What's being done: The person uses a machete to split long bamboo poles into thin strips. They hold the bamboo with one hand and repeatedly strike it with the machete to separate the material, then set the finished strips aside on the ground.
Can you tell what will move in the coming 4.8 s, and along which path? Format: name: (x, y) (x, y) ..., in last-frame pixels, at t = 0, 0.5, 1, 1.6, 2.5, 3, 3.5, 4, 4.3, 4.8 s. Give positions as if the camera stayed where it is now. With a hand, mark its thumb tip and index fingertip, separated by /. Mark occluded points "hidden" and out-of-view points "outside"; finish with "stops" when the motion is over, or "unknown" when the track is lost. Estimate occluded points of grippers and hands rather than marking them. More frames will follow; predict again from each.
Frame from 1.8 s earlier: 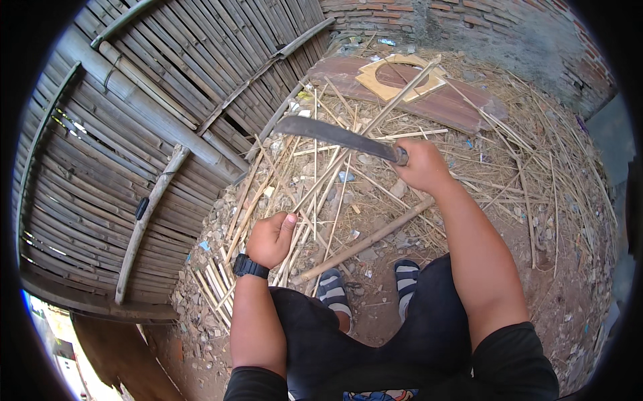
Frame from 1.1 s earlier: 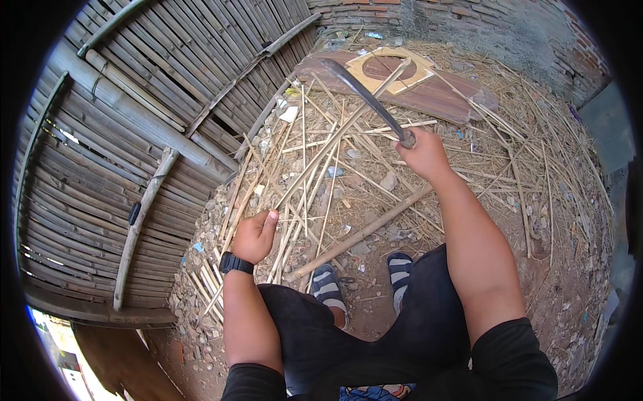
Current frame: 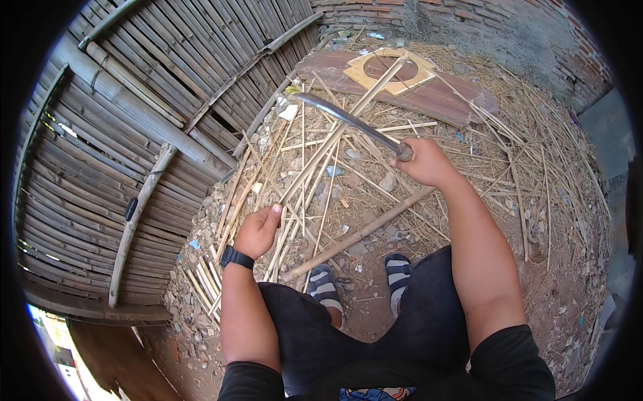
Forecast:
dark steel machete: (359, 124) (362, 128) (346, 141) (322, 160) (365, 116) (377, 113) (375, 120) (389, 106) (322, 174) (318, 187)
long split bamboo strip: (330, 140) (333, 151) (331, 143) (335, 140) (331, 153) (330, 156) (333, 159) (331, 150) stops
right hand: (395, 164)/(401, 155) (397, 166)/(402, 155) (387, 172)/(392, 159) (375, 178)/(382, 165) (386, 163)/(396, 157) (394, 160)/(405, 156) (391, 167)/(401, 161) (395, 156)/(405, 153) (372, 183)/(382, 172) (370, 196)/(378, 182)

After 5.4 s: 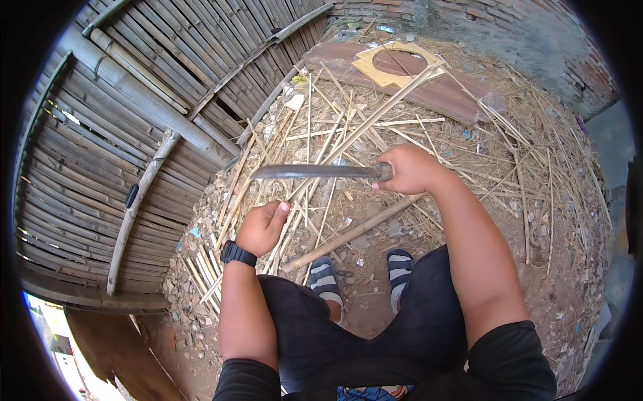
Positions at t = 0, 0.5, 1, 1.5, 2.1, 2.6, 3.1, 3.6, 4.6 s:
dark steel machete: (328, 171) (330, 164) (326, 161) (331, 163) (342, 135) (338, 140) (333, 144) (354, 121) (402, 95)
long split bamboo strip: (347, 143) (350, 143) (337, 134) (345, 139) (338, 138) (341, 135) (343, 136) (339, 138) (339, 141)
left hand: (287, 204)/(282, 219) (287, 204)/(282, 222) (281, 201)/(280, 228) (287, 203)/(284, 221) (281, 205)/(280, 226) (282, 205)/(282, 228) (282, 203)/(285, 232) (284, 205)/(285, 233) (283, 202)/(275, 217)
right hand: (383, 179)/(394, 170) (387, 170)/(390, 163) (385, 165)/(389, 157) (387, 170)/(391, 162) (391, 156)/(398, 151) (393, 157)/(396, 148) (394, 155)/(393, 146) (391, 155)/(395, 149) (410, 147)/(415, 144)

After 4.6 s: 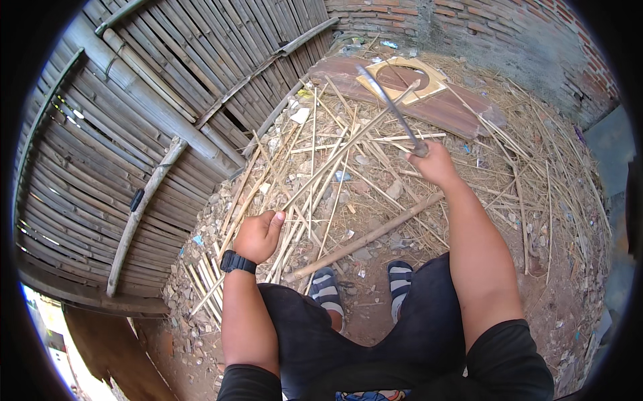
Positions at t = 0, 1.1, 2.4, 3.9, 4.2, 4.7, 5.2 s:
dark steel machete: (396, 111) (390, 115) (328, 176) (329, 176) (367, 117) (304, 190) (330, 167)
long split bamboo strip: (337, 156) (337, 159) (344, 150) (334, 158) (305, 165) (274, 202) (281, 182)
left hand: (283, 215)/(274, 229) (280, 214)/(273, 229) (285, 216)/(280, 232) (277, 216)/(274, 239) (230, 241)/(230, 268) (230, 310)/(230, 322) (224, 301)/(228, 317)
right hand: (404, 162)/(409, 158) (400, 164)/(406, 159) (381, 188)/(383, 179) (376, 188)/(383, 175) (394, 160)/(401, 157) (368, 194)/(368, 184) (375, 192)/(378, 178)

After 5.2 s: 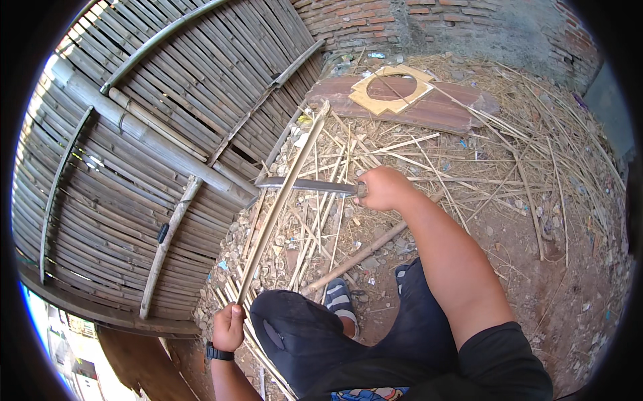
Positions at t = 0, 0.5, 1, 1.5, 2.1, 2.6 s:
dark steel machete: (318, 185) (294, 189) (295, 202) (296, 206) (308, 174) (335, 134)
long split bamboo strip: (279, 204) (283, 214) (288, 220) (290, 225) (292, 227) (295, 227)
left hand: (236, 305)/(242, 320) (241, 297)/(253, 321) (248, 307)/(261, 332) (250, 315)/(263, 340) (253, 318)/(265, 343) (254, 320)/(268, 345)
right hand: (361, 202)/(365, 189) (349, 198)/(351, 186) (351, 201)/(354, 192) (346, 215)/(352, 200) (354, 197)/(363, 182) (361, 187)/(365, 178)

